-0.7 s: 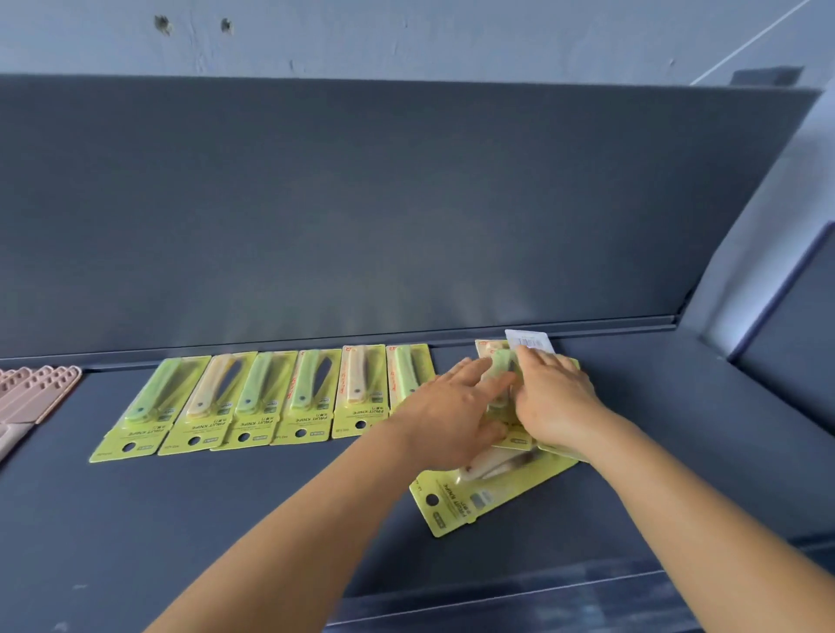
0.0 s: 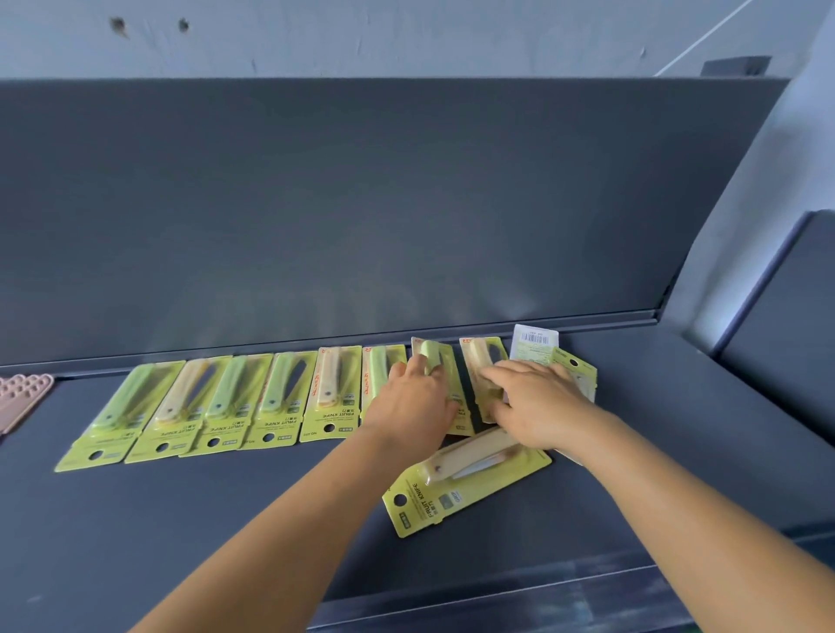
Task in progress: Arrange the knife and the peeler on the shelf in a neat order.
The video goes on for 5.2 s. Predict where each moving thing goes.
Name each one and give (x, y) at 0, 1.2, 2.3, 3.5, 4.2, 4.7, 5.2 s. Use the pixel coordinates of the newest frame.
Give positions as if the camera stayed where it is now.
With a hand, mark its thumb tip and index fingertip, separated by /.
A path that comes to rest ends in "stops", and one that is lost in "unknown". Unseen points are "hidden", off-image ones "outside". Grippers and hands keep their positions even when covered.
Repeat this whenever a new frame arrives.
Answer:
beige knife in yellow pack: (487, 375) (471, 366) (478, 374) stops
green knife in yellow pack: (534, 348) (550, 368) (579, 385) (543, 376) (525, 369) (519, 363) (519, 363)
beige knife in yellow pack: (575, 377) (575, 377) (655, 393) (624, 385) (564, 369) stops
beige knife in yellow pack: (467, 475) (467, 475) (467, 475) (467, 475) (467, 475) (501, 463) (464, 492)
left hand: (455, 397)/(440, 370) (515, 405)/(517, 353) (588, 406)/(570, 378) (581, 408)/(550, 380) (557, 399)/(532, 364) (524, 446)/(489, 390) (464, 516)/(450, 461)
right hand: (485, 395)/(473, 359) (532, 419)/(567, 375) (650, 383)/(627, 353) (601, 393)/(609, 384) (566, 372)/(549, 335) (512, 406)/(487, 366) (495, 480)/(483, 436)

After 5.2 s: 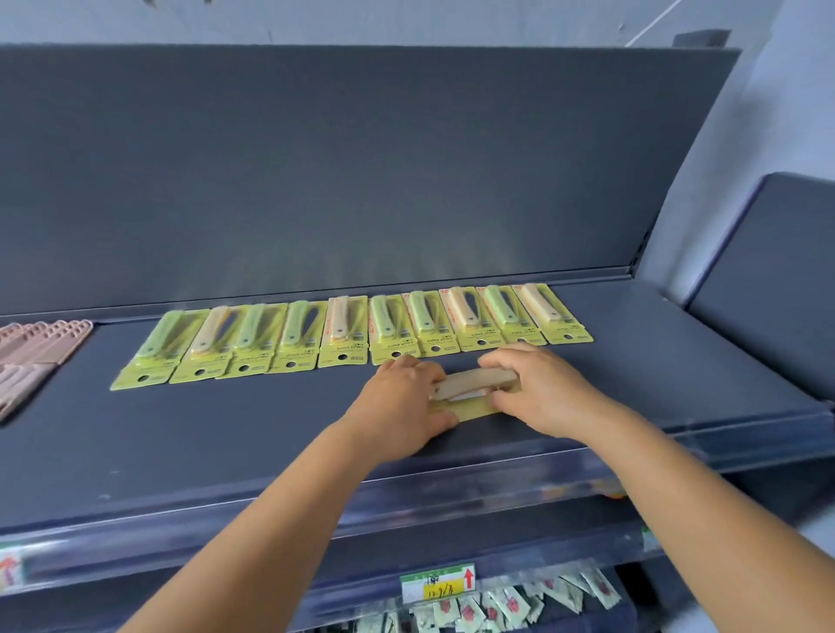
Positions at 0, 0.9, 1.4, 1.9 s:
beige knife in yellow pack: (459, 393) (626, 316) (596, 308) (586, 299)
left hand: (459, 414)/(447, 377) (584, 336)/(580, 302) (575, 328)/(566, 297) (573, 328)/(558, 307)
right hand: (484, 390)/(475, 358) (648, 314)/(636, 280) (614, 296)/(592, 286) (578, 312)/(571, 283)

